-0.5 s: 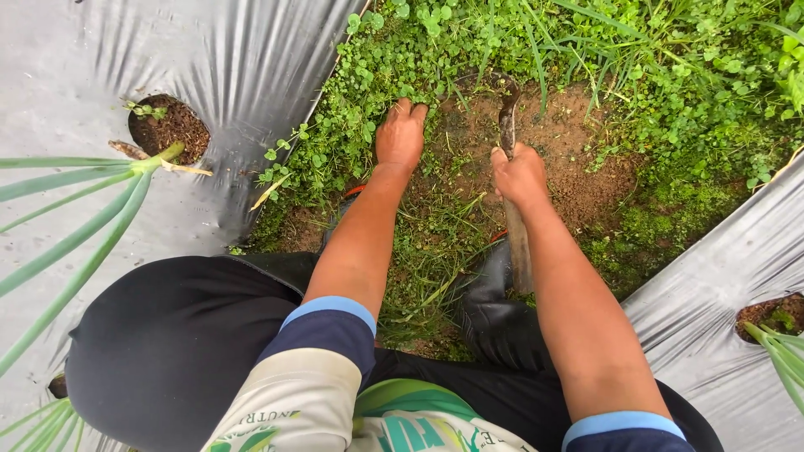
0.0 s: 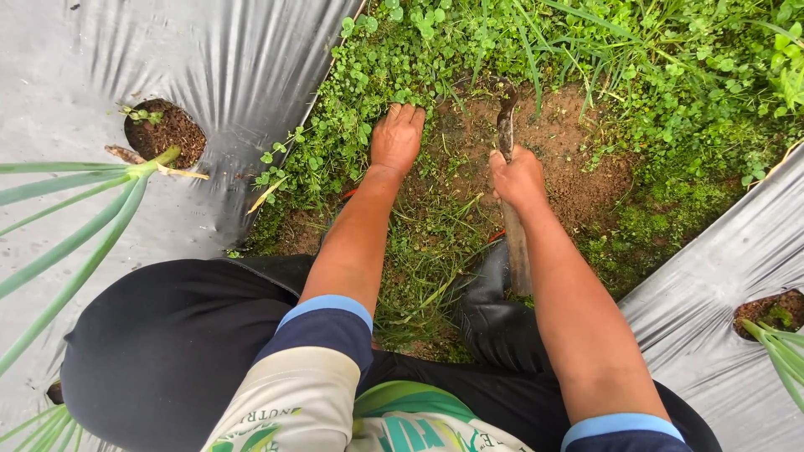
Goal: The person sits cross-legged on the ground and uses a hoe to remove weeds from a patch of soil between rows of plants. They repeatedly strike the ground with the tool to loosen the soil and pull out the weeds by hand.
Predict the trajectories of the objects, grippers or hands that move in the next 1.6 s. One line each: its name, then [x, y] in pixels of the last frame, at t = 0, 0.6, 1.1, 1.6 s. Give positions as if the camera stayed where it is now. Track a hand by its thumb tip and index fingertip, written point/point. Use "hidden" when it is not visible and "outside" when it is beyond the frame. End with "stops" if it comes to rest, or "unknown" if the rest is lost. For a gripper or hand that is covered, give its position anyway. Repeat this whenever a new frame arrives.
hand sickle with wooden handle: [509, 191] [508, 194] [511, 201] [513, 217]
right hand: [492, 156]/[490, 170] [491, 158]/[487, 174] [496, 163]/[491, 178] [498, 175]/[495, 187]

